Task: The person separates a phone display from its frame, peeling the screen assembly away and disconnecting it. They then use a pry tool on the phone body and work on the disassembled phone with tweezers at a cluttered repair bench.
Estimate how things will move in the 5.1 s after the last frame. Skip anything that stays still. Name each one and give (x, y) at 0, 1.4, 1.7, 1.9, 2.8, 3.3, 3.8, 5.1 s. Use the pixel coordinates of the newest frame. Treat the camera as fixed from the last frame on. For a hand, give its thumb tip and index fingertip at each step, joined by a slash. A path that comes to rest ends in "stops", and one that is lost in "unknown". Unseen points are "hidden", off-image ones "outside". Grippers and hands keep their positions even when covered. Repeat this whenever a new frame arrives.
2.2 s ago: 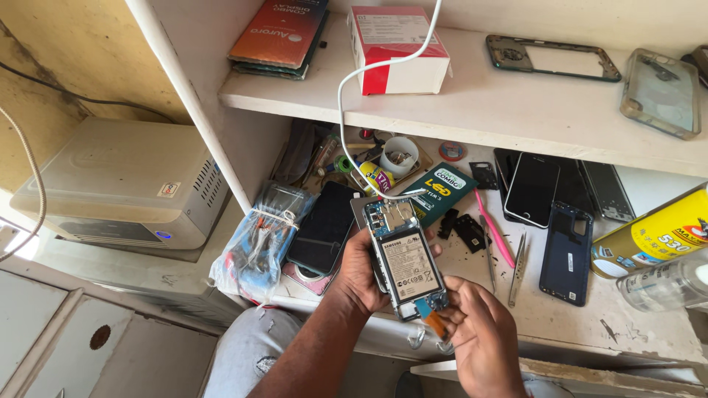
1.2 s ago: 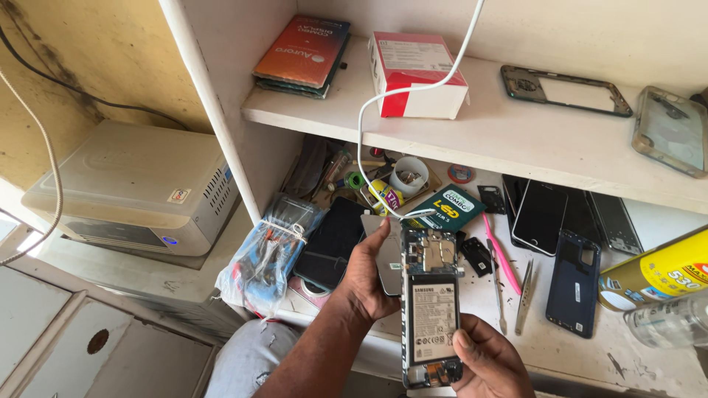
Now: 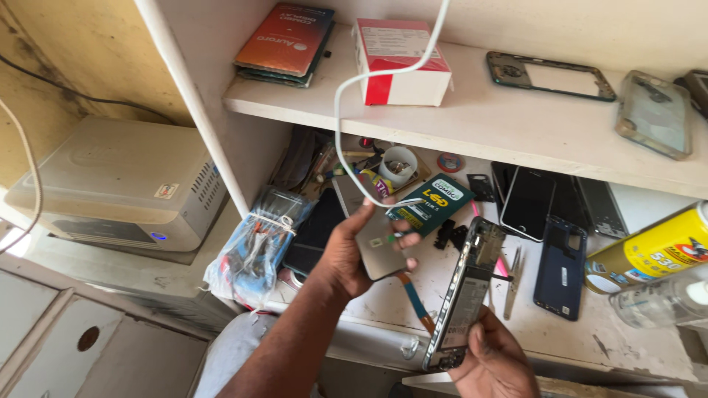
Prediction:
opened phone body with battery: (465, 295) (453, 264) (452, 265) (448, 266) (442, 251) stops
phone display with orange flex cable: (371, 227) (363, 262) (368, 263) (372, 266) (403, 268) (467, 260) stops
green LED display box: (429, 206) (429, 206) (429, 206) (429, 206) (429, 206) (429, 201) (442, 195) (434, 250)
white charging cable: (338, 92) (338, 92) (338, 92) (338, 92) (338, 92) (338, 92) (347, 102) (359, 111)
left hand: (367, 198)/(393, 203) (319, 231)/(385, 236) (315, 235)/(394, 238) (323, 234)/(399, 242) (388, 230)/(437, 257) (407, 230)/(396, 218) (414, 202)/(383, 207) (439, 289)/(412, 251)
right hand: (479, 328)/(459, 298) (475, 284)/(470, 282) (467, 279)/(467, 283) (465, 281)/(484, 283) (412, 297)/(417, 279) (468, 286)/(468, 267) (476, 286)/(475, 270) (460, 289)/(470, 272)

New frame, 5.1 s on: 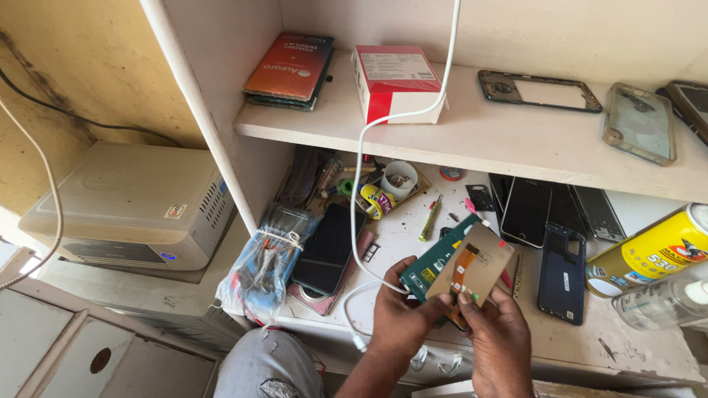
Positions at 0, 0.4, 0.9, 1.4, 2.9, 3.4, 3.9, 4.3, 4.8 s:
opened phone body with battery: (446, 258) (446, 258) (446, 258) (446, 258) (446, 258) (446, 258) (446, 258) (446, 258) (465, 270)
phone display with orange flex cable: (470, 271) (465, 279) (472, 288) (473, 288) hidden hidden hidden hidden hidden
white charging cable: (363, 132) (336, 118) stops
left hand: (444, 298)/(417, 262) (434, 291)/(419, 263) (431, 289)/(422, 261) (429, 288)/(419, 262) (407, 274)/(391, 289) (412, 282)/(396, 292) (416, 289)/(405, 284) (430, 293)/(421, 280) (443, 305)/(427, 291)
right hand: (465, 298)/(474, 281) (477, 291)/(470, 284) (483, 294)/(474, 282) (466, 308)/(467, 291) unknown

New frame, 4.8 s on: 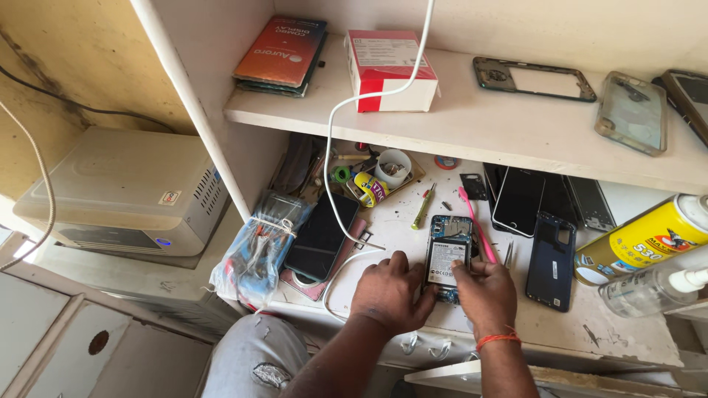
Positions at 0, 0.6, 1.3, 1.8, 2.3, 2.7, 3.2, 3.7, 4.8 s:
opened phone body with battery: (448, 258) (464, 242) (432, 267) (419, 256) (421, 276) (423, 276) (424, 275) stops
left hand: (434, 291)/(419, 278) (401, 251)/(405, 248) (393, 245)/(388, 230) (374, 233)/(390, 230) (391, 248)/(397, 234) (386, 258)/(396, 233) (392, 261)/(399, 230) (390, 241)/(399, 239) (406, 248)/(401, 246)
right hand: (454, 262)/(463, 268) (485, 259)/(487, 255) (444, 267)/(443, 271) (440, 276)/(435, 261) (435, 306)/(455, 262) (435, 305)/(460, 256) (422, 314)/(464, 268) (420, 310)/(459, 272) (415, 306)/(455, 272)

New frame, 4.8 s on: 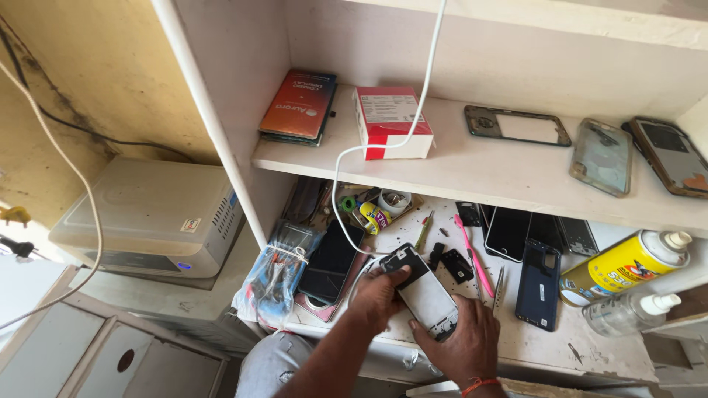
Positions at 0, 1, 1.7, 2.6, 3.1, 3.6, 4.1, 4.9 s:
opened phone body with battery: (424, 292) (409, 292) stops
left hand: (407, 269)/(402, 267) (397, 271)/(404, 274) (394, 272)/(403, 277) (396, 272)/(401, 276) (397, 272)/(399, 277) (402, 275)/(400, 277) (415, 287)/(405, 280) (414, 287)/(404, 281)
right hand: (416, 324)/(452, 292) (442, 313)/(438, 301) (439, 327)/(436, 304) (435, 327)/(437, 306) (443, 327)/(437, 305) (442, 325)/(437, 308) (442, 321)/(438, 312) (436, 299)/(444, 316)

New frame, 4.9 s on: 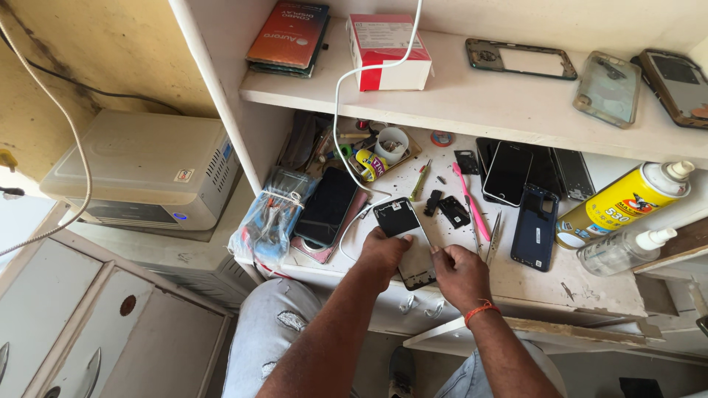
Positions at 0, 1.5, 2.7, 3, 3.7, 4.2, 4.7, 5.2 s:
right hand: (432, 248)/(440, 265) (446, 268)/(439, 264) (406, 278)/(435, 266) (410, 271)/(433, 268) (411, 283)/(429, 262) (410, 279)/(431, 260) (430, 258)/(438, 256) (432, 238)/(447, 265)

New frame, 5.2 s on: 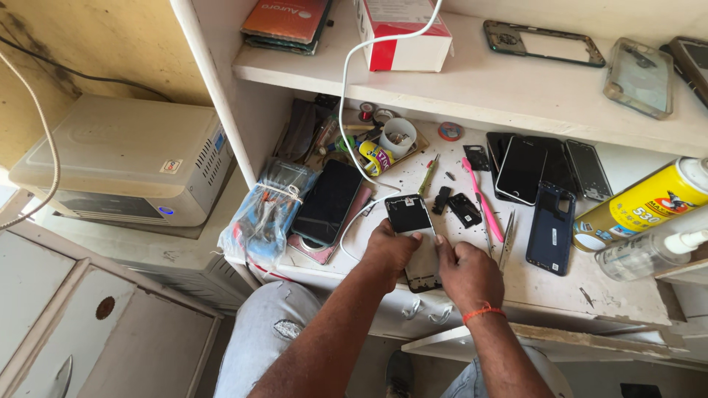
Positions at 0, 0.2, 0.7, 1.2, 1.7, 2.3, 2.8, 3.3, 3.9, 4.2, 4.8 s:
metal tweezers: (507, 240) (507, 240) (507, 240) (507, 238) (506, 251) (475, 308) (561, 314) (484, 324) (469, 316) (468, 316) (461, 300)
left hand: (422, 233)/(412, 225) (421, 235)/(412, 227) (411, 225)/(393, 229) (407, 236)/(397, 249) (402, 228)/(392, 242) (422, 256)/(440, 277) (397, 215)/(399, 247) (409, 261)/(413, 226) (413, 267)/(405, 225) stops
right hand: (438, 238)/(453, 268) (452, 238)/(460, 263) (505, 256)/(506, 255) (505, 250)/(518, 258) (510, 262)/(515, 260) (483, 318)/(490, 305) (548, 308)/(544, 302) (463, 309)/(479, 308) (460, 313)/(470, 307) (459, 314)/(468, 308) (453, 302)/(460, 292)

